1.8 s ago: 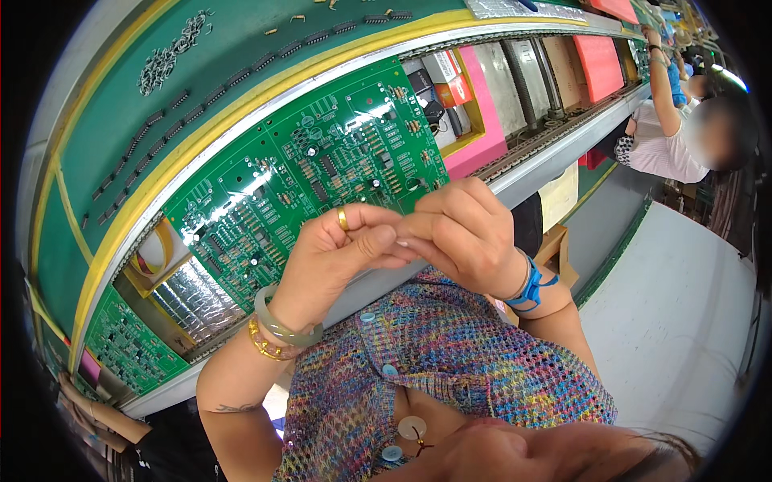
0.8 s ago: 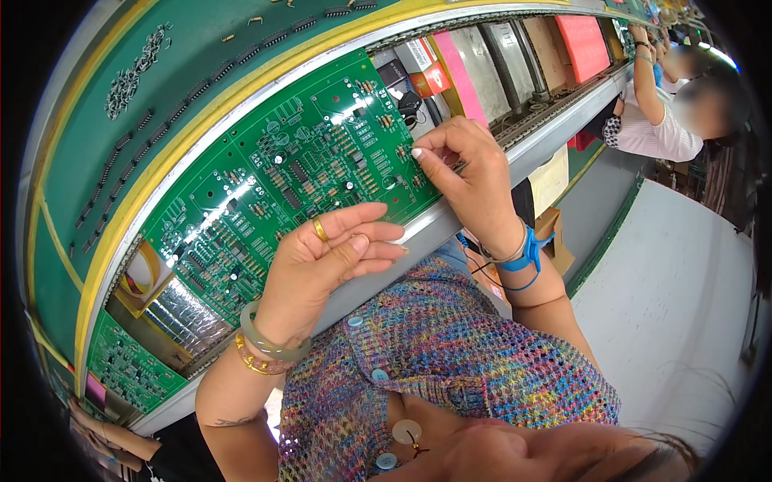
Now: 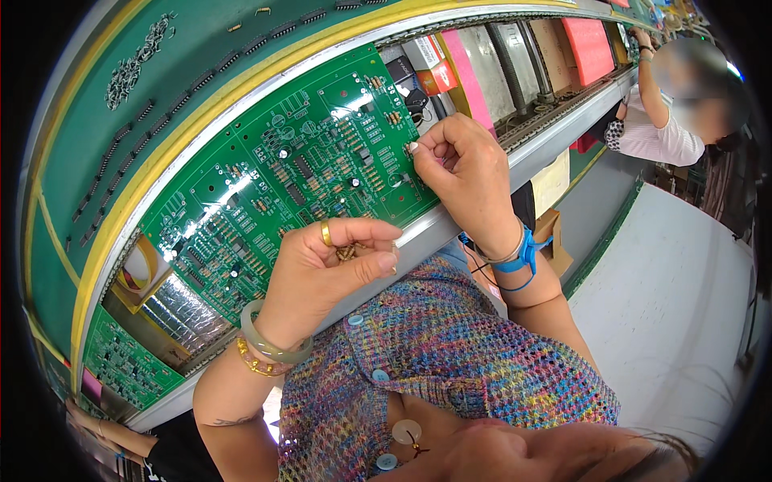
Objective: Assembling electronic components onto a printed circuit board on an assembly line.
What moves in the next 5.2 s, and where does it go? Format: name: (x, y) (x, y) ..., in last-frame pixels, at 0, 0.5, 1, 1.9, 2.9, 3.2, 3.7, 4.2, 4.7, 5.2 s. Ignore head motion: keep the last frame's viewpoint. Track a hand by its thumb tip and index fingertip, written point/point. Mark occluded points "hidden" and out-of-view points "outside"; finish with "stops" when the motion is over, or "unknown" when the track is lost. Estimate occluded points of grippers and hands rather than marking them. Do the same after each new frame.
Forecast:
left hand: (391, 260)/(395, 233) (393, 264)/(403, 245) (394, 267)/(398, 257) (369, 231)/(389, 211) (337, 198)/(388, 194) (369, 252)/(403, 238) (346, 333)/(356, 316) (327, 327)/(340, 290) (325, 335)/(341, 300) (323, 334)/(346, 307)
right hand: (419, 152)/(429, 152) (428, 258)/(406, 241) (420, 269)/(411, 255) (437, 183)/(445, 180) (385, 257)/(378, 243) (392, 278)/(389, 266) (378, 334)/(361, 330) (353, 289)/(349, 288) (344, 240)/(347, 242) (347, 237)/(349, 240)

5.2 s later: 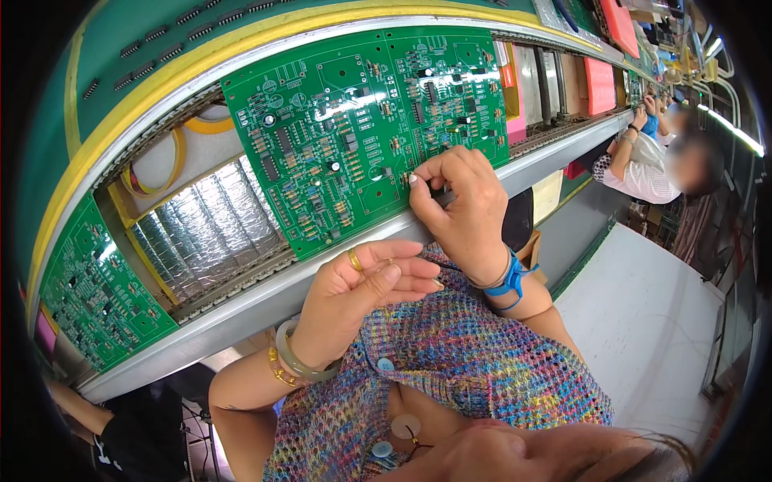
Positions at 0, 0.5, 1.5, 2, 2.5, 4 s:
green printed circuit board: (376, 129) (376, 129) (376, 129) (380, 110) (473, 95) (473, 95)
left hand: (396, 266)/(418, 243) (394, 273)/(421, 258) (252, 255)/(284, 225) (223, 285)/(248, 264) (405, 141)/(440, 146) (482, 193)/(483, 188)
right hand: (422, 178)/(427, 180) (419, 178)/(431, 184) (451, 179)/(442, 162) (304, 304)/(268, 268) (469, 218)/(473, 197) (500, 200)/(505, 185)

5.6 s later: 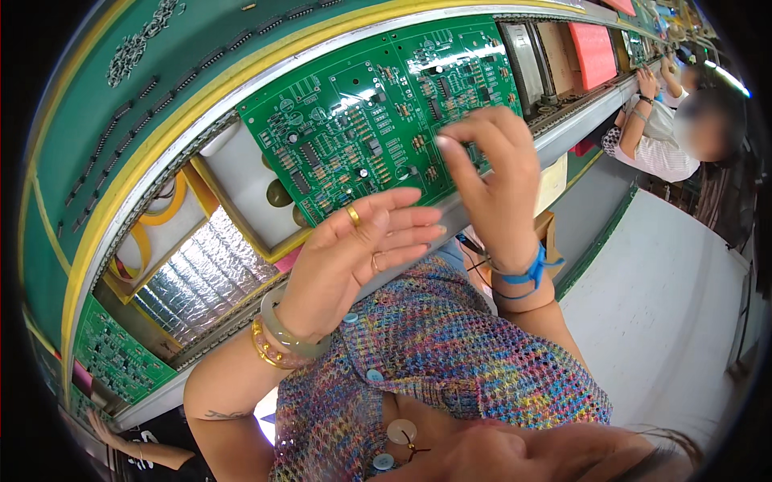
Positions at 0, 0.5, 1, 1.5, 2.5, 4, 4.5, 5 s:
left hand: (391, 213)/(419, 197) (367, 197)/(408, 176) (386, 219)/(418, 197) (397, 238)/(413, 233) (390, 216)/(411, 198) (359, 197)/(403, 167) (372, 206)/(398, 171) (390, 223)/(419, 212)
right hand: (441, 148)/(449, 144) (427, 229)/(402, 207) (415, 228)/(410, 211) (430, 241)/(425, 226) (419, 114)/(427, 112) (402, 216)/(399, 199) (409, 226)/(401, 198) (415, 230)/(416, 213)

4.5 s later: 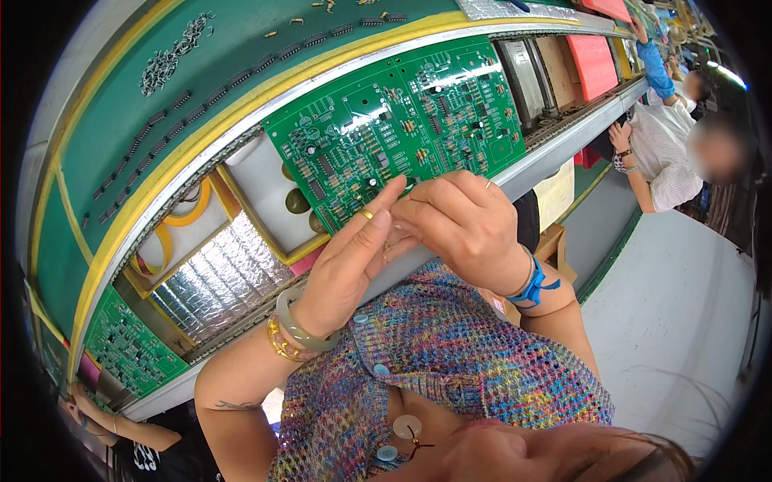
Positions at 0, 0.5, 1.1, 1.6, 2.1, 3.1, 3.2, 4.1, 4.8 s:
green printed circuit board: (401, 130) (401, 130) (401, 130) (401, 130) (401, 130) (401, 130) (401, 130) (544, 86) (536, 84)
green printed circuit board: (128, 346) (128, 346) (128, 346) (128, 346) (128, 346) (128, 346) (128, 346) (131, 299) (265, 227)
left hand: (379, 211)/(404, 182) (395, 226)/(422, 218) (393, 238)/(408, 233) (378, 215)/(404, 204) (386, 219)/(414, 209) (359, 202)/(391, 222) (300, 186)/(338, 230) (121, 347)/(118, 344) (212, 69)/(228, 63)
right hand: (414, 231)/(405, 205) (418, 234)/(418, 217) (429, 241)/(418, 228) (422, 134)/(426, 122) (411, 98)/(414, 93) (454, 144)/(453, 136) (413, 231)/(401, 217) (465, 142)/(469, 114) (358, 267)/(345, 260)

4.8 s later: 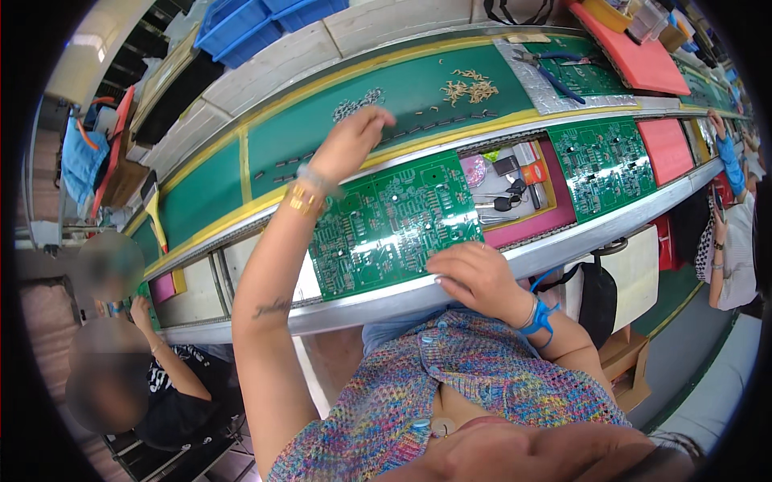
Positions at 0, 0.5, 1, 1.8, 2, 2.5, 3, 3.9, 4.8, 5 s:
green printed circuit board: (392, 225) (402, 222) (402, 222) (402, 222) (402, 222) (402, 222) (400, 222) (407, 218) stops
black IC chip: hidden hidden hidden (402, 207) (404, 208) (418, 214) stops
left hand: (383, 123)/(391, 124) (425, 73)/(437, 59) (355, 141)/(352, 133) (379, 218)/(403, 209) (382, 217)/(403, 209) (355, 188)/(365, 176) (340, 139)/(339, 132) (326, 241)/(341, 232) stops
right hand: (445, 279)/(437, 266) (451, 281)/(445, 273) (450, 289)/(445, 278) (449, 289)/(444, 276) (449, 289)/(444, 275) (448, 294)/(442, 278) (408, 338)/(388, 300) (430, 324)/(414, 294) stops

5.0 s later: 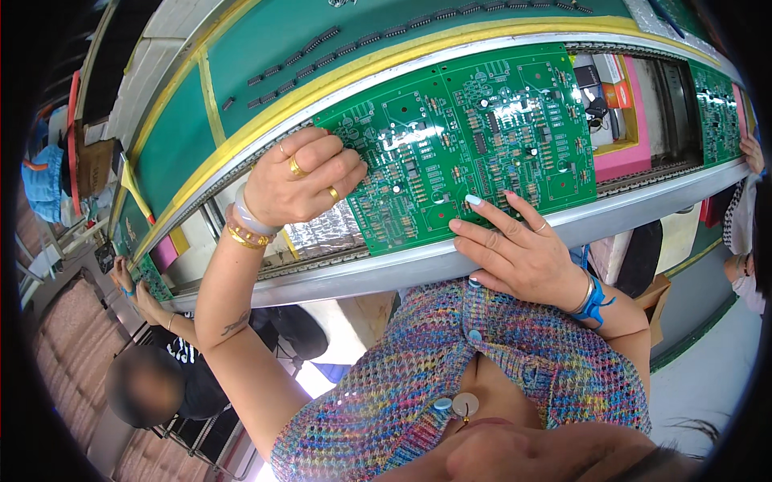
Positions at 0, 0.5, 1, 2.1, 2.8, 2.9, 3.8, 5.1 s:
left hand: (341, 173)/(358, 165) (326, 186)/(355, 162) (345, 30)/(341, 21) (353, 9)/(351, 5) (321, 139)/(327, 119) (321, 139)/(327, 119) (329, 139)/(333, 122) (338, 154)/(337, 145)
right hand: (479, 276)/(463, 243) (484, 273)/(469, 245) (476, 10)/outside (478, 17)/(469, 7) (498, 98)/(494, 90) (497, 98)/(493, 89) (497, 104)/(483, 98) (515, 115)/(506, 103)

